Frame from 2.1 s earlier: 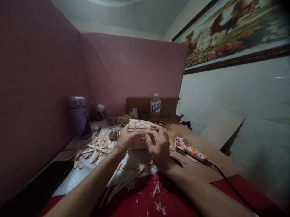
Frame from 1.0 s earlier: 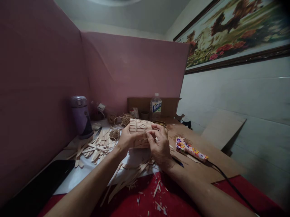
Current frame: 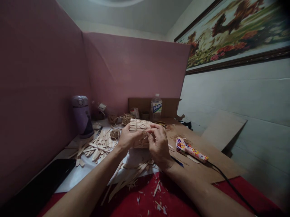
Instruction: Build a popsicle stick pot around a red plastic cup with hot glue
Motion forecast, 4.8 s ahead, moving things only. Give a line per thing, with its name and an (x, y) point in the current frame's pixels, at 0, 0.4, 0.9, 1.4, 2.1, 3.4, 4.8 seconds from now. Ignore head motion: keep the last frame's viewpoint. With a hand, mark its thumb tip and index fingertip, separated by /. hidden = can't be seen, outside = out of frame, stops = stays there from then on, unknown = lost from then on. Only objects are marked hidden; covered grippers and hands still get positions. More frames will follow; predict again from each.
right hand: (150, 133)/(146, 133) (147, 135)/(143, 133) (146, 136)/(141, 132) (146, 136)/(143, 133) (146, 138)/(141, 133) (146, 137)/(141, 131) (148, 136)/(143, 133)

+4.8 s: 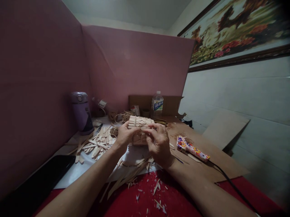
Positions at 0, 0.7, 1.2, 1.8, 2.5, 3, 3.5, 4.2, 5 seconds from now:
popsicle stick pot with twine: (140, 130) (140, 129) (141, 129) (141, 130) (142, 130) (142, 130) (142, 130) (140, 131) (145, 117)
right hand: (148, 134)/(143, 130) (141, 136)/(140, 135) (145, 134)/(145, 135) (147, 132)/(146, 132) (144, 130)/(156, 118) (145, 130)/(153, 119) (145, 130)/(153, 119) (148, 128)/(153, 119) (152, 135)/(166, 116)

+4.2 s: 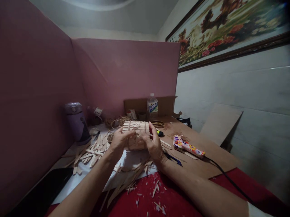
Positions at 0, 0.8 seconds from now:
popsicle stick pot with twine: (136, 135) (138, 121)
right hand: (143, 131)/(148, 122) (146, 138)/(157, 118)

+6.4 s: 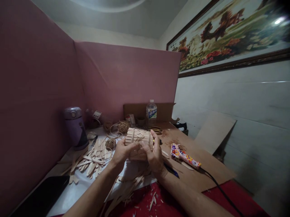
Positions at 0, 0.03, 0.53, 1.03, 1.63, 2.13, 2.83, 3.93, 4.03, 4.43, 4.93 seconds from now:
floral hot glue gun: (183, 156) (183, 156) (183, 156) hidden hidden (180, 153) (170, 137) (154, 140) stops
left hand: (141, 143)/(139, 138) (141, 143)/(139, 138) (142, 144)/(140, 140) (140, 145)/(136, 144) (141, 144)/(138, 141) stops

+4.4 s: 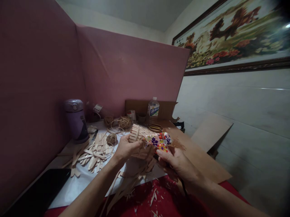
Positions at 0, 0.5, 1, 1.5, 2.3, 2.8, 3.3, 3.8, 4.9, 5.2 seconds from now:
floral hot glue gun: (161, 141) (160, 142) (161, 143) (161, 143) (162, 142) (159, 143) (158, 143) (158, 143) (164, 139) (175, 136)
right hand: (156, 149)/(163, 157) (155, 150)/(159, 155) (155, 152)/(160, 157) (155, 152)/(161, 158) (156, 149)/(162, 158) (153, 152)/(158, 156) (152, 151)/(155, 155) (152, 152)/(155, 155) (159, 145)/(162, 156) (172, 139)/(174, 142)

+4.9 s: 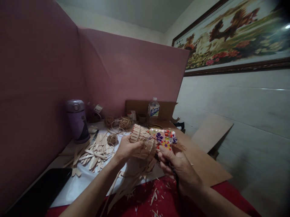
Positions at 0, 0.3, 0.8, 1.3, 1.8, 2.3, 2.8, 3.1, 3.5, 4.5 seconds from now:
floral hot glue gun: (165, 139) (175, 136) (174, 141) (178, 144) stops
right hand: (160, 145)/(163, 156) (173, 139)/(175, 143) (174, 142)/(175, 142) (148, 141)/(142, 138) (144, 143)/(140, 140) (146, 142)/(140, 138) (146, 143)/(140, 139) (145, 143)/(140, 141) (147, 140)/(141, 131) (150, 140)/(145, 126)

